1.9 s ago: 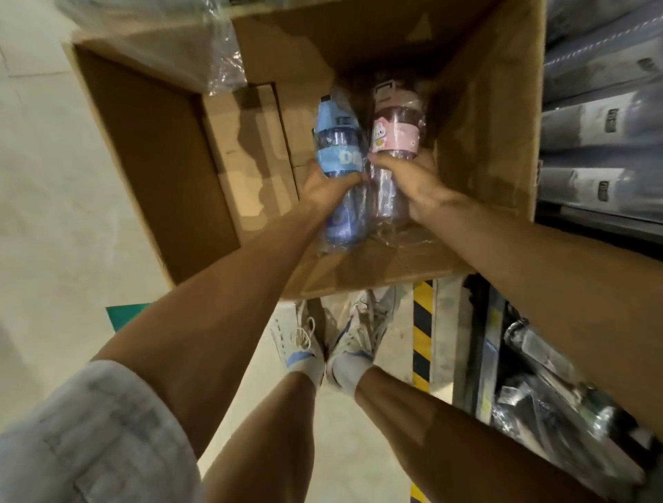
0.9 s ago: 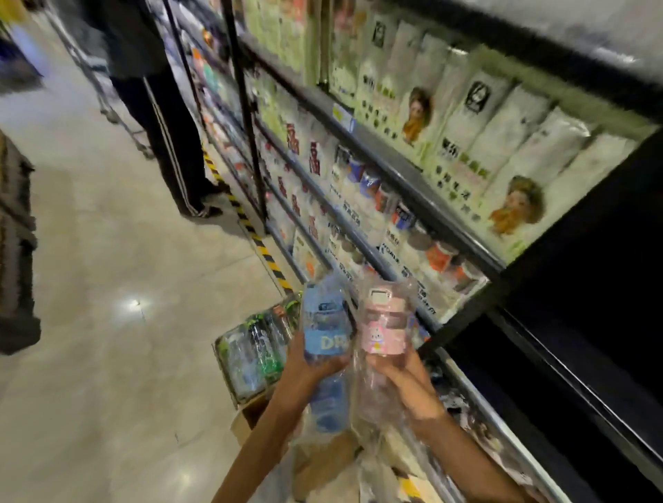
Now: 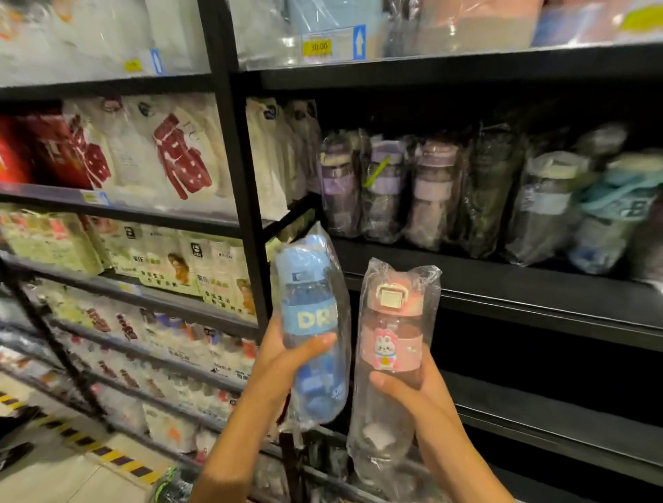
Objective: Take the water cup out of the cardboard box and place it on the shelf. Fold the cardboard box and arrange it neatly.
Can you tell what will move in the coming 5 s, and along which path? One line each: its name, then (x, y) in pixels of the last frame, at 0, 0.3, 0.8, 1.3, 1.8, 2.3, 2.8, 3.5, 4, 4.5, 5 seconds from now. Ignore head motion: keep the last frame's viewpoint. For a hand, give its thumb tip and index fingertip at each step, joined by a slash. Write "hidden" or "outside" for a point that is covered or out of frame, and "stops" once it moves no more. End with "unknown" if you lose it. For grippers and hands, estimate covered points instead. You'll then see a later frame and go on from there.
blue water bottle: (312, 332) (309, 234) (320, 205) (326, 198) stops
pink bunny water bottle: (390, 363) (419, 335) (403, 307) (395, 309) (382, 255) (382, 196) (379, 203) stops
left hand: (335, 345)/(313, 305) (332, 240)/(303, 216) (339, 213)/(314, 191) (344, 207)/(319, 193) (319, 235)/(297, 213) (316, 280)/(306, 260) (316, 279)/(307, 259) (317, 280)/(308, 258) (270, 367)/(255, 343) outside outside
right hand: (371, 382)/(386, 335) (402, 354)/(414, 307) (381, 316)/(404, 283) (372, 314)/(398, 285) (359, 264)/(382, 234) (355, 206)/(385, 185) (358, 216)/(377, 210) (351, 217)/(388, 221) (305, 346)/(314, 314) outside outside

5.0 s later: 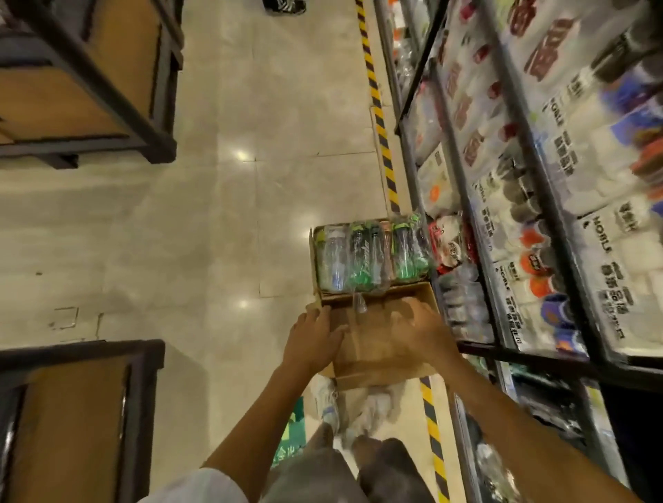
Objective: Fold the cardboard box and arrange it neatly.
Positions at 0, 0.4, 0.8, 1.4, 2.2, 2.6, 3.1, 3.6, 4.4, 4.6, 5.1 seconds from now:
black-green bottle with sport lettering: (360, 257) (360, 257) (359, 250) (347, 256) (374, 260) (480, 296) outside hidden hidden hidden hidden
clear grey water bottle: (378, 255) (378, 255) (375, 250) (370, 254) (448, 261) (598, 371) hidden hidden hidden hidden hidden
left hand: (345, 324)/(329, 307) (371, 269)/(353, 273) (374, 265)/(346, 256) (358, 270)/(341, 263) (380, 283)/(367, 267) (489, 366)/(476, 304) outside unknown
right hand: (393, 312)/(403, 298) (389, 261)/(396, 257) (369, 265)/(383, 256) (358, 259)/(384, 254) (426, 274)/(435, 273) (537, 381)/(574, 358) unknown

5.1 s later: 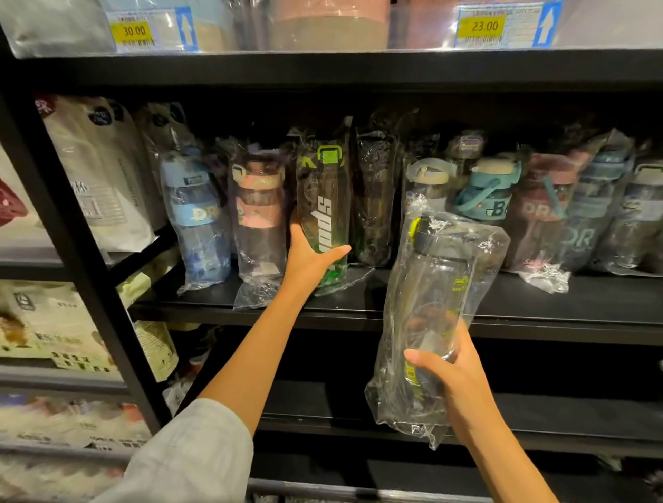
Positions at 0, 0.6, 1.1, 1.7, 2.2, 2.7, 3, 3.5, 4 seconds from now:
clear grey water bottle: (435, 316) (403, 218) (380, 220) stops
left hand: (350, 243)/(292, 219) (319, 311)/(300, 286) (316, 323)/(297, 287) (318, 324)/(298, 287) (289, 388)/(262, 357) outside outside outside outside
right hand: (409, 356)/(419, 312) (371, 247)/(408, 218) (354, 242)/(385, 231) (365, 245)/(410, 230) (358, 369)/(360, 331) outside outside outside outside

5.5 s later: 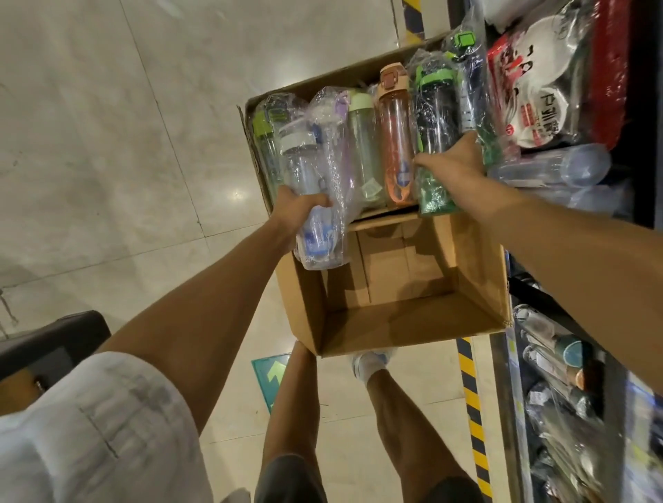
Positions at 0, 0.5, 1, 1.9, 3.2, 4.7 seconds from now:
clear bottle with white lid: (310, 192) (391, 227) hidden hidden hidden hidden
black-green bottle with strap: (436, 140) outside hidden hidden hidden hidden
left hand: (332, 204)/(307, 189) (455, 276)/(378, 191) unknown
right hand: (411, 158)/(462, 136) (595, 207)/(626, 156) unknown

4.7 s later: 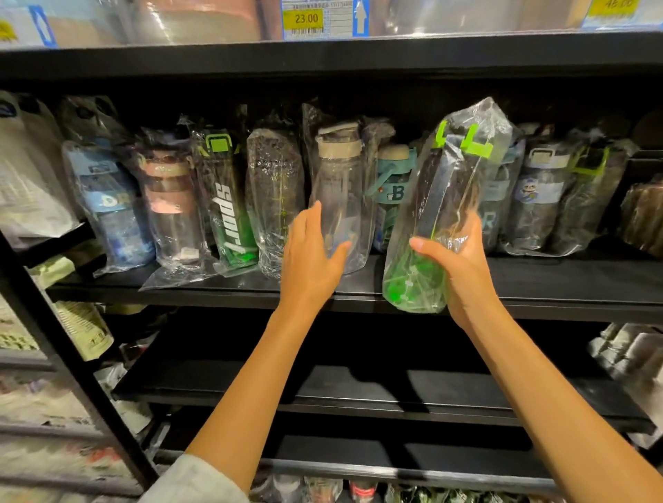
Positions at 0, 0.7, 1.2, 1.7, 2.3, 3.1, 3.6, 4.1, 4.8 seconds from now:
black-green bottle with strap: (440, 216) (396, 202) (397, 201) (405, 205) stops
left hand: (348, 239)/(315, 202) (327, 307)/(316, 282) (328, 306)/(316, 283) (325, 325)/(314, 288) outside outside outside outside outside
right hand: (408, 236)/(449, 200) (370, 221)/(406, 211) (371, 223)/(414, 206) (391, 296)/(408, 266) outside outside outside outside outside

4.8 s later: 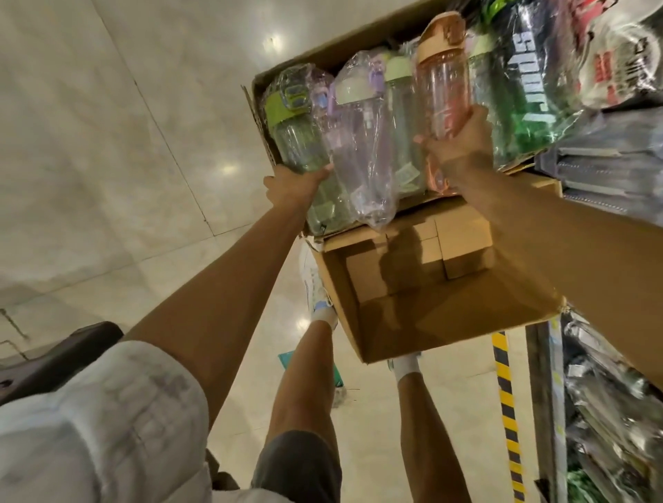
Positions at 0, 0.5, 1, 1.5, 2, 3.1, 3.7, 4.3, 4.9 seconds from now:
lime green water bottle: (306, 156) (309, 163) (485, 369) hidden hidden hidden hidden hidden hidden
orange water bottle: (444, 104) (454, 132) outside hidden hidden hidden hidden hidden hidden
left hand: (336, 161)/(295, 169) (330, 170)/(300, 174) (584, 474)/(453, 341) unknown
right hand: (412, 137)/(456, 113) (430, 162)/(455, 148) outside unknown

